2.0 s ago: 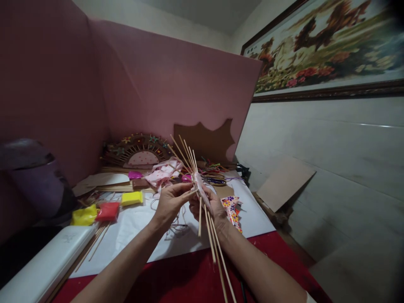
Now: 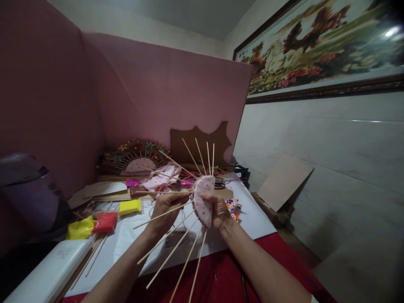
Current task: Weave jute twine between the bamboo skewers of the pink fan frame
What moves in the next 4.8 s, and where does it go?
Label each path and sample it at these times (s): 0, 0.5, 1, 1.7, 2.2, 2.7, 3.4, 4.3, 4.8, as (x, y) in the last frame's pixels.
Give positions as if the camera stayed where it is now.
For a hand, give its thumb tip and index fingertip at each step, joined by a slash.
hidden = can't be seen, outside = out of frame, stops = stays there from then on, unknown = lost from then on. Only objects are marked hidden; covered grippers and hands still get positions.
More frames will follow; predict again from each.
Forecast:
pink fan frame with bamboo skewers: (203, 200) (200, 205) (200, 205) (203, 204) (202, 204) (203, 210) (201, 213) (197, 218) (198, 222)
jute twine: (180, 217) (174, 217) (174, 215) (163, 196) (166, 192) (172, 189) (179, 197) (168, 193) (170, 188)
left hand: (190, 198)/(193, 196) (185, 197)/(187, 194) (186, 198)/(188, 194) (162, 184)/(158, 189) (157, 180)/(153, 178) (165, 178)/(162, 178) (189, 186)/(186, 188) (159, 171)/(157, 168) (164, 174)/(164, 171)
right hand: (200, 196)/(198, 191) (198, 196)/(191, 196) (199, 203)/(189, 199) (201, 204)/(192, 199) (199, 204)/(191, 199) (202, 217)/(190, 210) (199, 221)/(189, 212) (194, 226)/(185, 218) (196, 234)/(184, 221)

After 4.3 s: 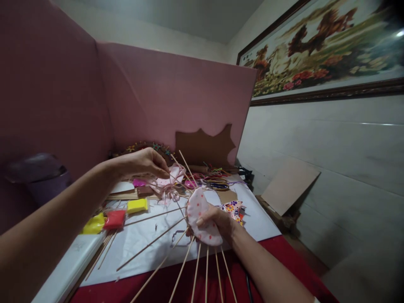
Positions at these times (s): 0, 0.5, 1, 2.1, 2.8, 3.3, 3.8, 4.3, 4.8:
pink fan frame with bamboo skewers: (203, 217) (204, 221) (205, 227) (207, 228) (205, 233) (203, 233) (206, 235) (212, 233) (212, 232)
jute twine: (175, 192) (177, 188) (180, 191) (182, 215) (186, 212) (186, 203) (186, 211) (173, 205) (170, 194)
left hand: (167, 171)/(165, 168) (172, 174)/(171, 171) (188, 179)/(180, 181) (195, 200)/(194, 198) (190, 203)/(191, 205) (188, 201)/(188, 203) (191, 207)/(189, 207) (182, 189)/(177, 194) (170, 182)/(157, 182)
right hand: (200, 225)/(190, 217) (201, 232)/(190, 220) (206, 240)/(195, 228) (199, 213)/(193, 213) (188, 206)/(191, 205) (196, 213)/(191, 211) (196, 222)/(190, 219) (198, 222)/(195, 220) (198, 223)/(193, 221)

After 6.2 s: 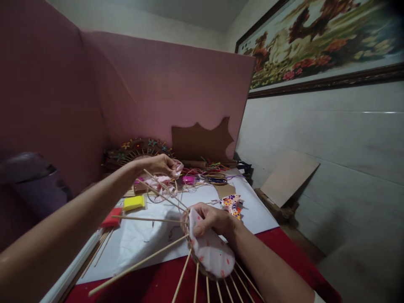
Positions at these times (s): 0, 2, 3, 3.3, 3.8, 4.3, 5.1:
pink fan frame with bamboo skewers: (209, 244) (189, 190) (155, 183) (153, 183) (145, 184) (148, 184) (152, 186)
jute twine: (174, 191) (202, 214) (175, 226) (172, 227) (179, 224) stops
floral patterned glue gun: (231, 205) (231, 205) (231, 205) (231, 205) (231, 206) (231, 195) (228, 198)
right hand: (196, 236)/(189, 230) (210, 180)/(205, 185) (179, 204)/(182, 216) (177, 208)/(180, 214) (226, 214)/(241, 200) (231, 200)/(232, 189) (230, 205)/(229, 196)

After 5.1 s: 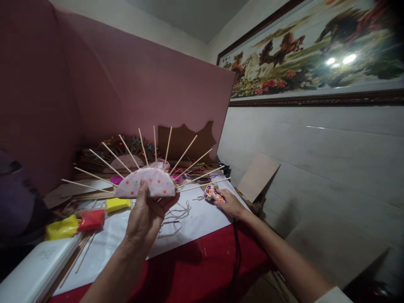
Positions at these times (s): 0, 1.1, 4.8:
pink fan frame with bamboo skewers: (146, 183) (156, 187) (169, 183)
jute twine: (175, 215) (178, 212) (167, 228)
left hand: (147, 182)/(158, 179) (161, 185)/(170, 187) unknown
right hand: (215, 200)/(213, 192) (179, 195)/(178, 196) (188, 192)/(190, 195)

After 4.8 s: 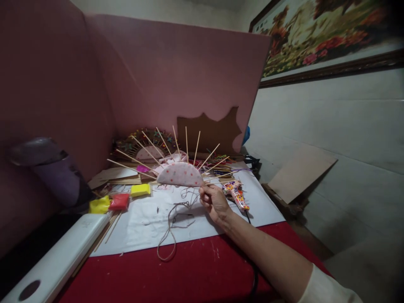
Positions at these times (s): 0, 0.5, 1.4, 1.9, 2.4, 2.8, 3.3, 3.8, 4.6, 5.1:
pink fan frame with bamboo skewers: (181, 174) (178, 178) (170, 183) (160, 184) (157, 181) (160, 181) (152, 175) (145, 173) (176, 187) (169, 181)
jute twine: (176, 219) (175, 218) (189, 203) (187, 199) (188, 201) (194, 202) (198, 196) (203, 195) stops
right hand: (200, 185)/(203, 188) (197, 188)/(201, 191) (194, 186)/(196, 197) (189, 190)/(191, 195) (188, 190)/(190, 196) (191, 188)/(191, 190) (210, 175)/(214, 180) (219, 167)/(224, 176) (205, 174)/(209, 180) (212, 171)/(218, 177)

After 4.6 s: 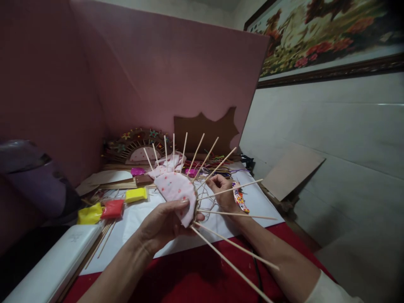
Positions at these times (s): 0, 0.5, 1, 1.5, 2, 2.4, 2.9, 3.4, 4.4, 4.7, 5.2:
pink fan frame with bamboo skewers: (177, 194) (169, 187) (153, 179) (171, 190) (171, 194) (174, 196) (158, 186) (160, 188) (168, 195) (172, 198) (169, 195)
jute twine: (206, 198) (205, 200) (205, 199) (210, 201) (204, 207) (203, 204) (212, 198) (212, 183) (195, 206) (197, 199) (216, 190)
left hand: (188, 202)/(193, 201) (181, 196)/(186, 195) (167, 190)/(170, 189) (176, 202)/(182, 202) (179, 191)/(188, 196) (184, 199)/(191, 199) (170, 187)/(173, 185) (171, 191)/(173, 191) (177, 196)/(183, 193) (181, 202)/(187, 197) (178, 198)/(180, 193)
right hand: (206, 179)/(210, 185) (213, 174)/(219, 181) (218, 175)/(223, 181) (206, 180)/(212, 184) (198, 189)/(204, 194) (199, 188)/(205, 194) (216, 175)/(219, 181) (218, 173)/(224, 178) (194, 200)/(197, 204) (198, 194)/(201, 198) (220, 169)/(224, 178)

